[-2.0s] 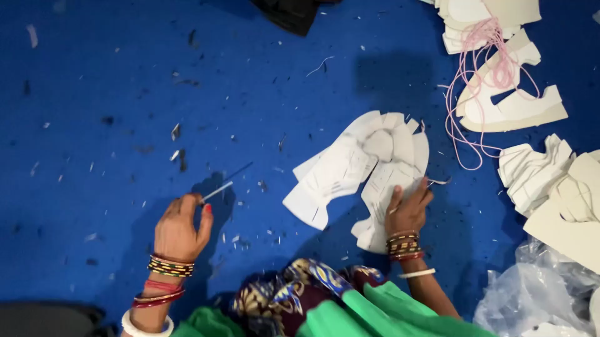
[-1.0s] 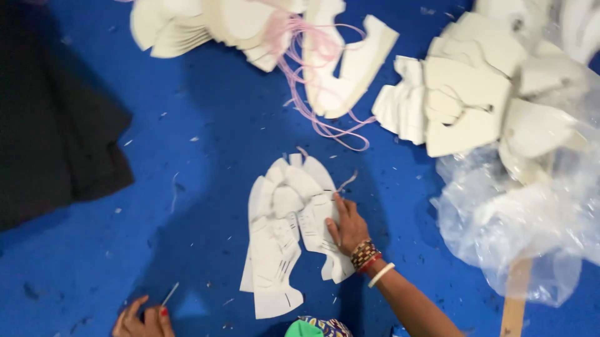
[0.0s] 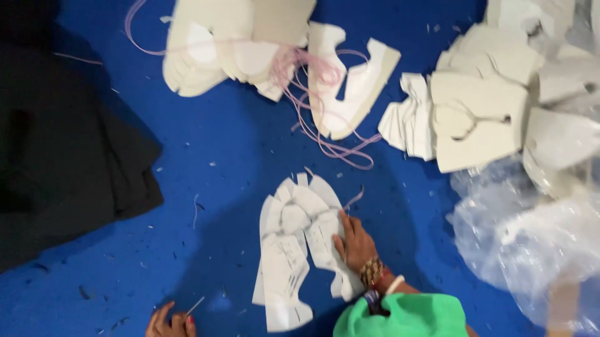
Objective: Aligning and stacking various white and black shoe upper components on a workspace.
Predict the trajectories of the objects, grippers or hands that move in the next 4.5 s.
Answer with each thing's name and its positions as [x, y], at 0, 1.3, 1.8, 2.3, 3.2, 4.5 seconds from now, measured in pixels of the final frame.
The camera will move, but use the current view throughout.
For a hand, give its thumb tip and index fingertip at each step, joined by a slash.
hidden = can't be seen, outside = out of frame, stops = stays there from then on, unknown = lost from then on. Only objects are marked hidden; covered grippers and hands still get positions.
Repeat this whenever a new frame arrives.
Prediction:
stack of white marked shoe uppers: [298, 242] [162, 312] [165, 323] [168, 333] outside outside
thin white marking stick: [194, 307] [157, 302] [165, 314] [172, 325] hidden hidden
stack of cream shoe uppers: [230, 39] outside outside outside hidden [274, 259]
left hand: [187, 311]/[181, 314] [161, 309]/[154, 317] unknown
right hand: [334, 233]/[342, 208] [216, 30]/[215, 1] [171, 77]/[139, 16] [178, 45]/[134, 20] [263, 293]/[243, 273] [285, 230]/[303, 205]

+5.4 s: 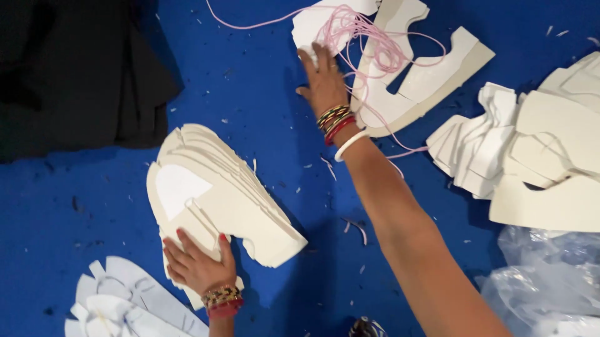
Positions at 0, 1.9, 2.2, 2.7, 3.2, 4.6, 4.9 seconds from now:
stack of cream shoe uppers: [214, 201] [183, 297] outside outside [216, 323] [220, 281] [223, 275]
cream shoe upper with white toe patch: [206, 208] [216, 233] [216, 290] [330, 283] [353, 291] [342, 289] [342, 289]
stack of white side pieces: [328, 23] outside stops
left hand: [222, 236]/[176, 231] [221, 275]/[147, 266] [222, 307]/[223, 284] [304, 309]/[297, 289] [290, 303]/[278, 284] [280, 307]/[268, 286] [267, 329]/[258, 327]
right hand: [300, 91]/[301, 47] [523, 233]/[550, 217] [359, 307]/[355, 282] [426, 280]/[397, 270] [410, 297]/[408, 278] outside outside/[536, 335]

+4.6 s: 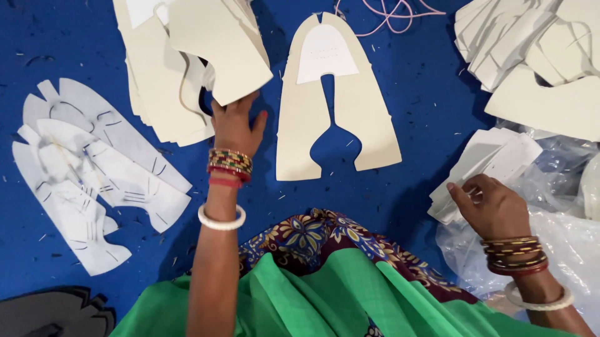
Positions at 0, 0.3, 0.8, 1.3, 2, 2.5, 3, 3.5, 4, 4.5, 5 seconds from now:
stack of cream shoe uppers: [192, 61] [194, 60] [193, 39] [203, 71] stops
white side piece: [492, 168] [498, 165] [502, 177] [507, 171] [427, 163] [372, 157] [363, 124] [359, 120] [360, 118] [358, 116] [363, 110]
left hand: [260, 113]/[250, 89] [242, 133]/[230, 131] [177, 85]/[113, 53] [388, 168]/[395, 147] [440, 245]/[464, 198] [360, 161]/[363, 143] [309, 102]/[331, 77] [306, 108]/[337, 78] [306, 108]/[339, 82] [330, 109]/[337, 82] [339, 110]/[338, 77]
right hand: [456, 190]/[465, 187] [475, 190]/[486, 172] [482, 192]/[487, 179] [474, 192]/[481, 185] unknown

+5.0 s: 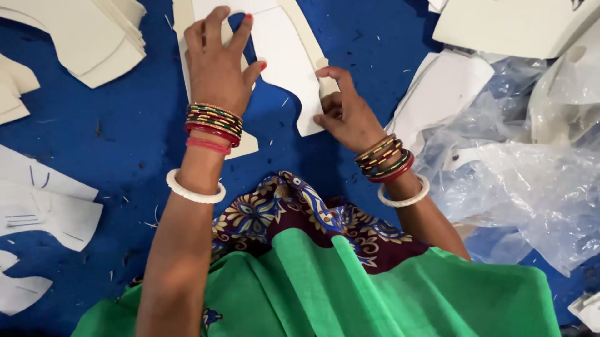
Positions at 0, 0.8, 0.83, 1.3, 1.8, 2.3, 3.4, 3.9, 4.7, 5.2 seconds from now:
white side piece: [286, 64] [286, 63] [286, 63] [283, 65] [280, 64] [277, 73] [294, 70] stops
left hand: [261, 66]/[248, 23] [261, 65]/[247, 21] [261, 65]/[247, 21] [259, 68]/[241, 7] [290, 87]/outside [282, 62]/outside [249, 78]/[242, 27] [228, 70]/[224, 32] [180, 103]/[164, 71] [187, 105]/[174, 66]
right hand: [315, 119]/[323, 76] [317, 116]/[314, 107] [316, 116]/[314, 107] [309, 116]/[317, 101] [301, 111]/[320, 96] [299, 122]/[293, 95] [274, 87]/[281, 37] [346, 83]/[343, 51] [424, 154]/[427, 150] [419, 106]/[435, 104]

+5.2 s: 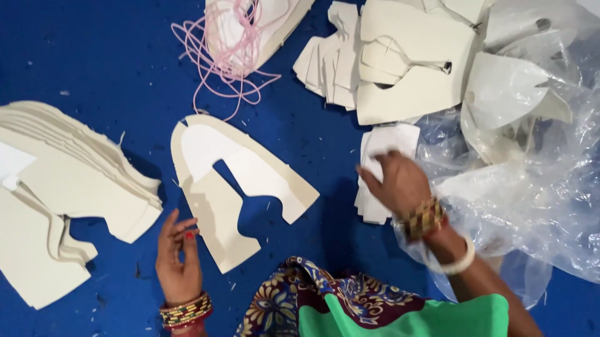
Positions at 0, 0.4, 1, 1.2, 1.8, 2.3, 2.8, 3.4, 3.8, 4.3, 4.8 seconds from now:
white side piece: [345, 56] [345, 55] [357, 54] [335, 43] [196, 227] [205, 215] [202, 214] [198, 217] [190, 224] [193, 221] [178, 220]
left hand: [190, 235]/[175, 212] [189, 240]/[173, 218] [183, 246]/[168, 223] [190, 238]/[175, 216] [193, 230]/[174, 213] [209, 217]/[184, 195] [206, 216]/[183, 192] [207, 213]/[184, 191] [222, 240]/[185, 215] [237, 247]/[224, 234] [232, 241]/[214, 234]
right hand: [361, 168]/[376, 161] [362, 21]/outside [367, 52]/[367, 40] [353, 51]/[356, 44] [219, 163]/[203, 147] [213, 166]/[198, 146] [215, 165]/[199, 146] [207, 188]/[188, 162] stops

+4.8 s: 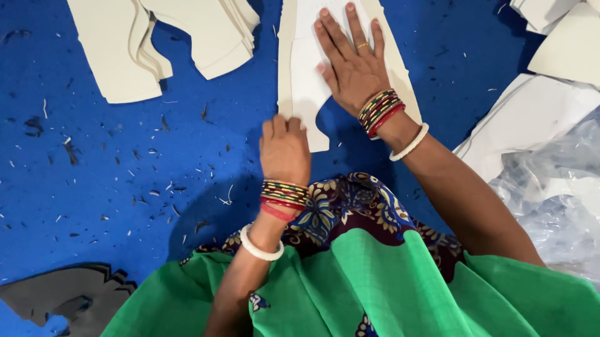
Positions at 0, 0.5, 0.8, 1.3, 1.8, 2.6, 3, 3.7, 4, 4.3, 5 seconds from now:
cream shoe upper with white toe patch: [339, 56] [339, 56] [333, 52] [332, 56] [251, 6] hidden hidden hidden hidden hidden hidden
cream shoe upper with white toe patch: hidden hidden outside outside [371, 86] [336, 66] stops
white side piece: [383, 69] [383, 69] [364, 53] [366, 50] hidden hidden hidden hidden hidden hidden hidden
white side piece: [307, 89] [307, 89] [289, 79] [291, 87] hidden hidden hidden hidden hidden hidden hidden
white side piece: hidden hidden hidden hidden hidden [549, 130] [549, 130] [511, 118] [518, 119] [513, 110] outside
left hand: [312, 136]/[298, 119] [348, 126]/[302, 82] [269, 87]/[244, 50] [97, 1]/outside [258, 154]/[235, 110] [313, 105]/[279, 63] [317, 116]/[281, 62] [417, 190]/[433, 168] [409, 182]/[430, 162] [418, 175]/[448, 149] [460, 194]/[470, 156]
right hand: [320, 65]/[318, 22] [302, 81]/[293, 31] [317, 37]/[303, 5] [314, 40]/outside [436, 14]/outside [391, 72]/[404, 46] [511, 113]/[553, 106] [462, 157]/[499, 124] [529, 150]/[530, 133] [502, 144]/[502, 128] outside

